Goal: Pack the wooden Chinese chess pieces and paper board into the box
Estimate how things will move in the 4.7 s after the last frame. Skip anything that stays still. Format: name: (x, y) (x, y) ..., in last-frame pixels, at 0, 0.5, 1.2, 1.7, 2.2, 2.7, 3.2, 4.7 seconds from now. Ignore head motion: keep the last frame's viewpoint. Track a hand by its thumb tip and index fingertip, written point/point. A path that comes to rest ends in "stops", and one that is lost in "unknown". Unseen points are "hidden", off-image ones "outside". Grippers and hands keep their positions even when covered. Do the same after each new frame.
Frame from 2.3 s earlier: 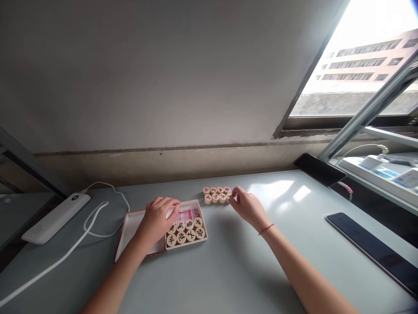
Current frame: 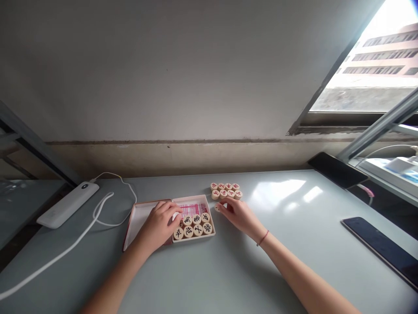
wooden chess piece, black character: hidden hidden (188, 217) (218, 202) stops
wooden chess piece, black character: hidden hidden hidden hidden hidden hidden (187, 215) (225, 206)
left hand: (178, 215)/(183, 216) (175, 219)/(182, 221) (187, 216)/(188, 218) (191, 220)/(194, 218) (195, 240)/(200, 217) (191, 221)/(190, 213) (185, 218)/(187, 217) (184, 220)/(189, 218)
right hand: (219, 205)/(220, 210) (226, 209)/(217, 207) (204, 231)/(201, 218) (217, 201)/(223, 211) (217, 208)/(219, 204) (198, 237)/(199, 209) (197, 237)/(192, 212) (204, 235)/(200, 210)

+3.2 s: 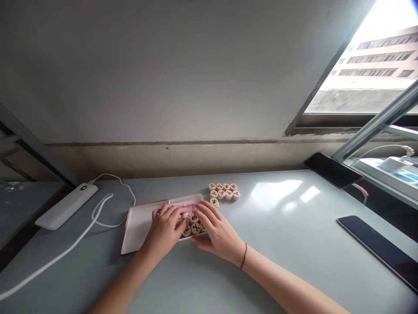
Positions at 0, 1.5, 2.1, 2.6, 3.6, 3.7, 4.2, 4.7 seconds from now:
wooden chess piece, black character: (185, 215) (223, 206) (223, 206) (223, 206) hidden hidden hidden hidden
wooden chess piece, black character: hidden hidden (196, 218) (227, 201) (224, 201) stops
left hand: (184, 218)/(186, 217) (182, 220)/(188, 219) (195, 224)/(194, 224) (191, 241)/(193, 217) (188, 233)/(194, 216) (190, 234)/(193, 215) (194, 218)/(196, 214) (199, 224)/(199, 223)
right hand: (195, 237)/(191, 212) (203, 235)/(198, 210) (198, 232)/(193, 225) (230, 204)/(229, 205) (222, 205)/(225, 200) (219, 205)/(226, 197) (203, 233)/(202, 213) (205, 230)/(196, 224)

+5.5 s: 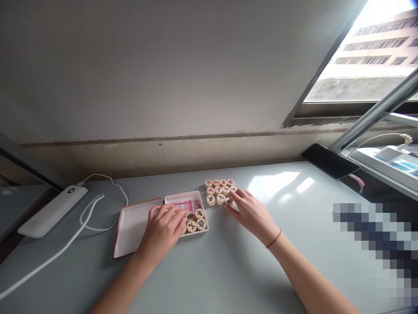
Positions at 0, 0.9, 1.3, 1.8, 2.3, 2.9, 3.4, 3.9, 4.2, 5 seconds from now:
wooden chess piece, black character: hidden (192, 216) (197, 216) (231, 197) stops
left hand: (183, 217)/(188, 216) (189, 216)/(192, 215) (192, 219)/(194, 214) (192, 225)/(194, 219) (191, 224)/(194, 220) (190, 222)/(193, 220) (189, 225)/(197, 218) (188, 223)/(198, 217) (188, 217)/(195, 215) (197, 225)/(200, 216)
right hand: (229, 203)/(230, 203) (197, 230)/(194, 218) (204, 222)/(198, 218) (233, 202)/(233, 206) (230, 202)/(230, 203) (195, 241)/(192, 216) (196, 236)/(194, 218) (197, 235)/(194, 219) (198, 235)/(194, 218) (204, 226)/(195, 221)

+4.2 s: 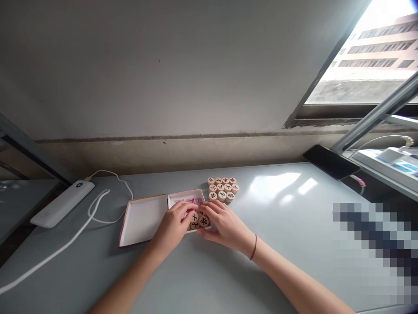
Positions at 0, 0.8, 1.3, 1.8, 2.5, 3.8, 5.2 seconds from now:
wooden chess piece, black character: hidden (201, 215) (207, 208) (239, 199) hidden hidden hidden
wooden chess piece, black character: hidden hidden hidden hidden hidden (216, 202) (237, 193)
left hand: (190, 212)/(198, 210) (199, 220)/(202, 212) (199, 219)/(202, 209) (194, 221)/(201, 221) (197, 213)/(204, 211) (212, 205)/(210, 198) (188, 238)/(188, 215)
right hand: (200, 230)/(196, 213) (206, 221)/(197, 216) (210, 211)/(207, 210) (241, 198)/(242, 199) (217, 210)/(215, 207) (221, 205)/(213, 198) (203, 230)/(199, 210)

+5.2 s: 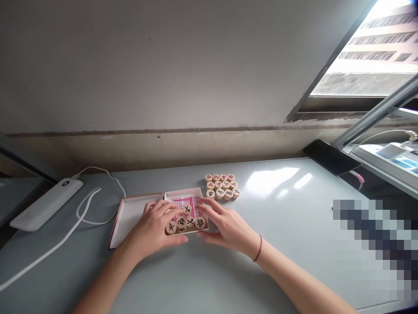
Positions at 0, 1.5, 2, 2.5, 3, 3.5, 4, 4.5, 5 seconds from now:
wooden chess piece, black character: (171, 227) (171, 227) (171, 227) (168, 224) (194, 225) (208, 210) (212, 207) stops
left hand: (184, 239)/(184, 215) (178, 230)/(183, 215) (175, 230)/(181, 215) (172, 226)/(172, 225) (192, 225)/(194, 222) (186, 220)/(190, 216) (179, 234)/(187, 217) (177, 229)/(187, 217) (179, 227)/(186, 223)
right hand: (200, 231)/(196, 209) (218, 212)/(218, 219) (207, 222)/(211, 225) (205, 224)/(208, 229) (200, 234)/(196, 238) (212, 221)/(208, 225) (216, 212)/(214, 219) (217, 210)/(213, 214) (206, 221)/(203, 222)

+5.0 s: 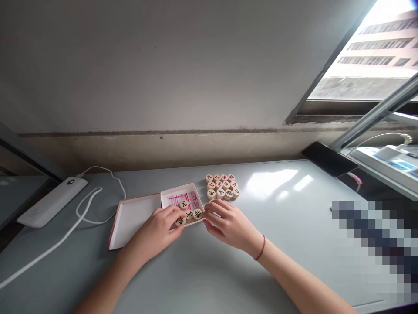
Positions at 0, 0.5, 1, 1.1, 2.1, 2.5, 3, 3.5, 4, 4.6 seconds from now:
wooden chess piece, black character: (180, 221) (193, 228) (227, 208) (226, 208) (224, 205) (224, 204) (224, 204) hidden hidden hidden
wooden chess piece, black character: hidden hidden (182, 220) (182, 220) (180, 219) (180, 217) (196, 224) (223, 202) stops
left hand: (181, 224)/(188, 221) (193, 234)/(201, 219) (186, 224)/(193, 216) (185, 223)/(192, 216) (183, 222)/(185, 217) (181, 215)/(187, 219) (194, 220)/(199, 222) (185, 219)/(189, 218) (184, 221)/(190, 221) (182, 208)/(192, 207)
right hand: (207, 219)/(204, 220) (201, 231)/(194, 232) (237, 208)/(233, 212) (236, 209)/(232, 213) (217, 214)/(217, 220) (214, 215)/(214, 220) (205, 232)/(198, 233) (230, 206)/(228, 211) (225, 204)/(224, 208) (221, 209)/(220, 211)

